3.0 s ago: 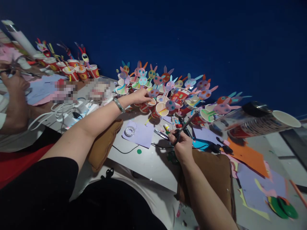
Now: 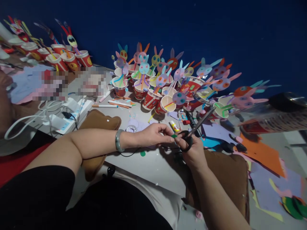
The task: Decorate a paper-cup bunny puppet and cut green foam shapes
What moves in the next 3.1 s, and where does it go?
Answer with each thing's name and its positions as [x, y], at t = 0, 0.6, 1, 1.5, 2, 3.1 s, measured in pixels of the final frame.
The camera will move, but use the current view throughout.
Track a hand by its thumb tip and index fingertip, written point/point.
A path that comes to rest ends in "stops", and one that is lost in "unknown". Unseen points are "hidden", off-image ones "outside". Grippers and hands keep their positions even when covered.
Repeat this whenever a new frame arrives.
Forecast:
black-handled scissors: [193, 131] [191, 132] [186, 132] [175, 135] stops
small green foam piece: [175, 135] [174, 136] [172, 129] [171, 124] stops
left hand: [177, 141]/[172, 137] [176, 138]/[170, 139] [173, 129]/[168, 130] [171, 125]/[167, 126] stops
right hand: [173, 137]/[176, 139] [173, 138]/[174, 140] [172, 140]/[174, 142] [167, 147]/[169, 145] [168, 147]/[169, 147] [169, 146]/[171, 148]

